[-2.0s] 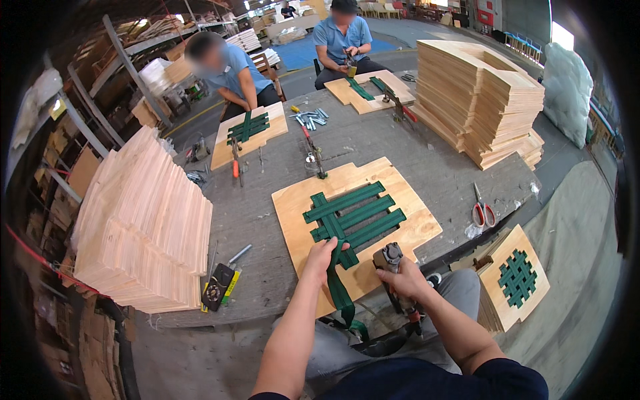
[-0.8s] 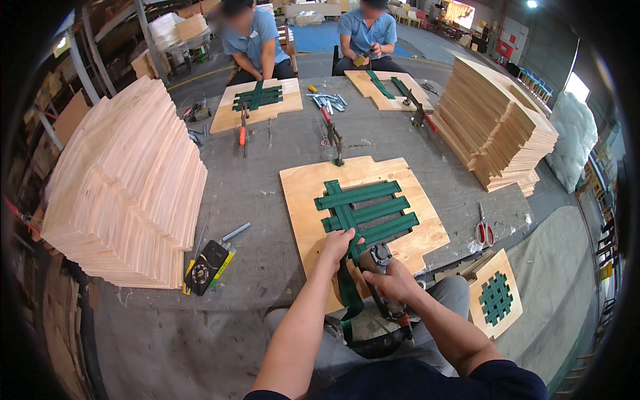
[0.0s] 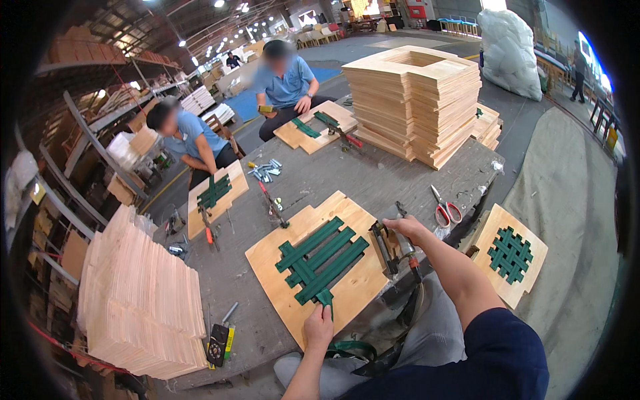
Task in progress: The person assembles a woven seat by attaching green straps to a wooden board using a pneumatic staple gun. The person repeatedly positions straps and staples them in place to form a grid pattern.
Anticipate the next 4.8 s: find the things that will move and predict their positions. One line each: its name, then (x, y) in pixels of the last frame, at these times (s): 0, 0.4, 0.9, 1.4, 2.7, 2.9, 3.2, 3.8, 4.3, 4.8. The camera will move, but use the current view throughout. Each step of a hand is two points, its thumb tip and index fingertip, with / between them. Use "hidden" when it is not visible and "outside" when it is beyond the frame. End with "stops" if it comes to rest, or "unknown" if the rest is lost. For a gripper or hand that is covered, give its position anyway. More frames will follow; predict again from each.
pneumatic staple gun: (392, 243) (391, 234) (391, 234) (391, 234) (391, 234) (391, 234) (389, 234) (398, 219) stops
red-handled scissors: (444, 208) (444, 208) (427, 208) (355, 285) (431, 211) (430, 216) stops
long green webbing strap: (327, 306) (324, 310) (316, 321) (319, 326) (357, 364) (349, 357) (343, 348) (334, 350) (339, 306) (357, 297)
left hand: (328, 306)/(326, 312) (325, 308)/(323, 307) (305, 296)/(313, 296) (301, 295)/(307, 297) (336, 353)/(347, 353) (319, 346)/(333, 344) (310, 341)/(324, 335) (299, 338)/(312, 336) (331, 293)/(301, 272) (333, 270)/(322, 255)
right hand: (383, 221)/(389, 229) (410, 218)/(416, 217) (432, 222)/(428, 204) (367, 292)/(358, 276) (430, 215)/(437, 207) (409, 225)/(417, 219) (391, 238)/(404, 225) (404, 222)/(414, 214) (355, 322)/(344, 331) (379, 325)/(379, 329)

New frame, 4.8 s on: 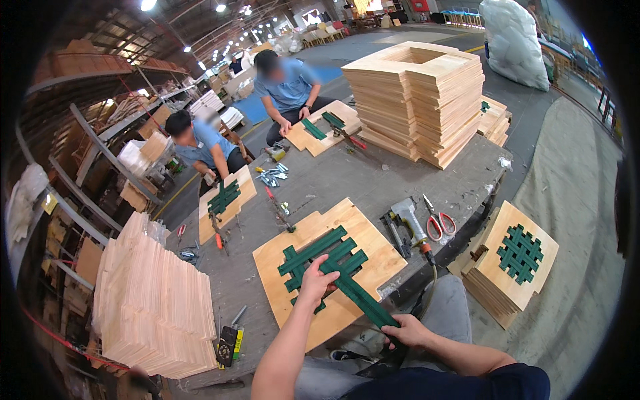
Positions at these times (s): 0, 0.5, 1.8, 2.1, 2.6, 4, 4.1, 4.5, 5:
long green webbing strap: (362, 299) (356, 284) (346, 266) (336, 253) (336, 238) (341, 255) (340, 256) (345, 258) (350, 264)
left hand: (338, 273)/(328, 257) (352, 271)/(343, 268) (325, 245)/(321, 241) (325, 249)/(322, 246) (328, 236)/(328, 235) (319, 226)/(319, 226) (320, 228)/(320, 229) stops
right hand: (383, 328)/(383, 331) (354, 304)/(356, 288) (344, 291)/(352, 283) (328, 259)/(327, 260) (343, 229)/(324, 236) (337, 290)/(337, 288) (341, 293)/(342, 293) (343, 285)/(343, 285) (331, 232)/(329, 227)

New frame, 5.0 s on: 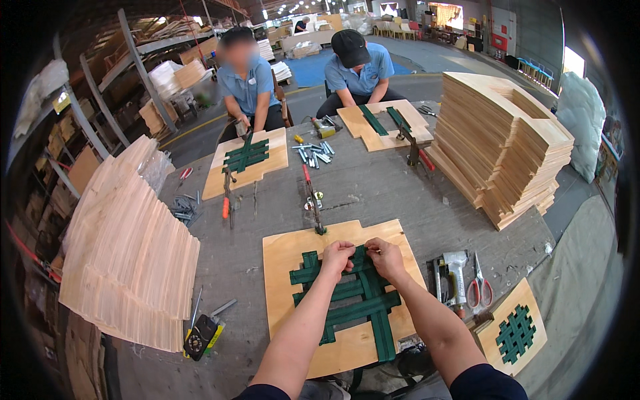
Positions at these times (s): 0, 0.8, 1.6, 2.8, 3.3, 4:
pneumatic staple gun: (451, 279) (451, 279) (451, 279) (451, 277) (422, 260) (373, 254)
long green webbing strap: (374, 295) (370, 295) (378, 301) (378, 303) (382, 302) (385, 314)
left hand: (355, 246)/(353, 245) (345, 247)/(343, 243) (366, 265)/(359, 248) stops
right hand: (368, 251)/(367, 244) (359, 244)/(360, 242) (365, 242)/(366, 239) (451, 276)/(462, 272) (415, 236)/(420, 238) (363, 242)/(369, 241)

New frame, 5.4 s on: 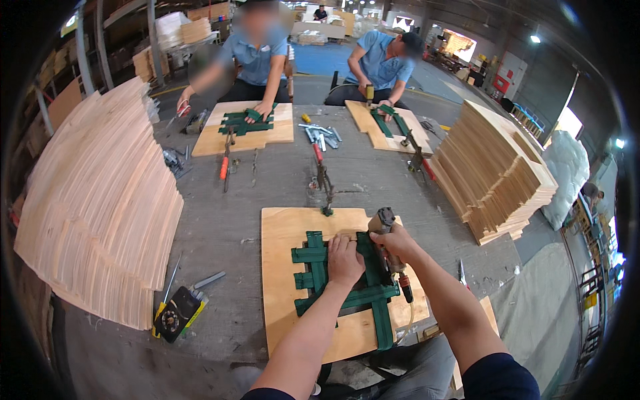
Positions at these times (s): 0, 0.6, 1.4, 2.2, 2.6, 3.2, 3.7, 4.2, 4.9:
pneumatic staple gun: (386, 245) (422, 255) (430, 259) stops
long green webbing strap: (380, 308) (369, 319) (381, 346) (374, 333) (374, 338) (377, 341) (376, 343) (364, 323) (366, 318)
left hand: (356, 253)/(356, 244) (358, 368)/(358, 360) (385, 384)/(375, 393) (364, 341)/(384, 316) (369, 341)/(386, 320) (367, 340)/(387, 323) (368, 342)/(386, 324) (377, 378)/(386, 363) (379, 340)/(379, 351)
right hand: (372, 236)/(377, 236) (426, 247)/(426, 250) (377, 312)/(367, 317) (373, 346)/(365, 353) (376, 352)/(368, 359) (379, 357)/(371, 365) (377, 358)/(373, 366) (366, 346)/(367, 349) (364, 350)/(364, 349)

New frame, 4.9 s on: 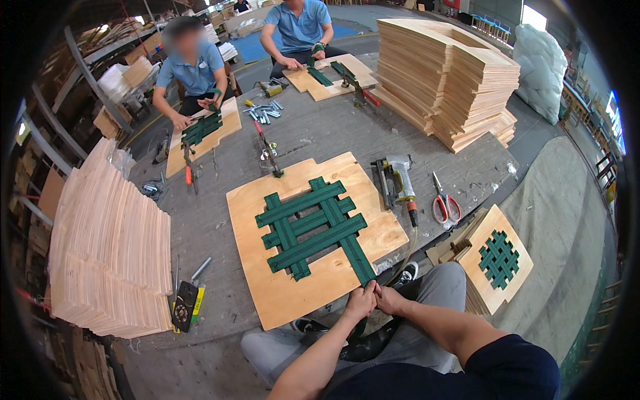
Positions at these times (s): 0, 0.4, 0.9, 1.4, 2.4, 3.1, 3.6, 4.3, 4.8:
pneumatic staple gun: (395, 183) (395, 183) (402, 180) (402, 232) (362, 268) (395, 263) (398, 261) (370, 258) (361, 263)
long green webbing strap: (357, 260) (362, 262) (366, 261) (368, 260) (371, 261) (367, 263) (343, 267) stops
left hand: (373, 279)/(379, 291) (378, 280)/(377, 286) (383, 282)/(381, 282) (385, 280)/(378, 272) (383, 280)/(381, 274) (383, 287)/(377, 292) (342, 218)/(349, 224) (339, 219)/(344, 222) (340, 217)/(344, 221)
right hand: (369, 294)/(370, 293) (389, 318)/(387, 313) (402, 179)/(407, 177) (398, 219)/(408, 227) (361, 266)/(370, 265) (385, 252)/(393, 243) (382, 258)/(387, 252) (365, 260)/(373, 252) (357, 267)/(364, 253)

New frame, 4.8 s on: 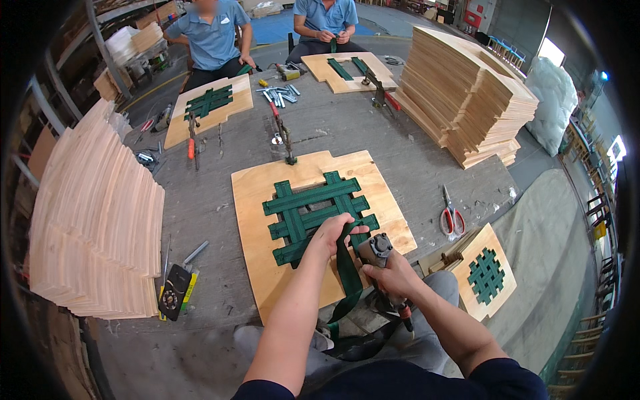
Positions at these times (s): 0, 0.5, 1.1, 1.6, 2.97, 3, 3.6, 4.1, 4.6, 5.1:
pneumatic staple gun: (381, 267) (410, 243) (414, 211) stops
red-handled scissors: (451, 214) (451, 214) (446, 210) (444, 212) (378, 252) (378, 251) (454, 202) (452, 208) stops
long green webbing strap: (347, 270) (342, 290) (349, 285) (338, 287) (342, 279) (342, 278) (331, 289) (317, 282) (337, 264) (338, 296)
left hand: (351, 217)/(354, 221) (355, 243)/(357, 245) (360, 261)/(353, 253) (334, 242)/(341, 246) (340, 236)/(349, 246) (340, 237)/(348, 246) (312, 273)/(320, 263) (295, 256)/(298, 248) (315, 218)/(310, 213) (319, 223)/(311, 218)
right hand: (366, 270)/(372, 256) (406, 216)/(405, 223) (433, 211)/(440, 208) (441, 230)/(440, 207) (386, 260)/(384, 244) (384, 261)/(382, 244) (453, 206)/(458, 198) (340, 322)/(336, 322) (355, 317)/(356, 306) (319, 226)/(309, 233)

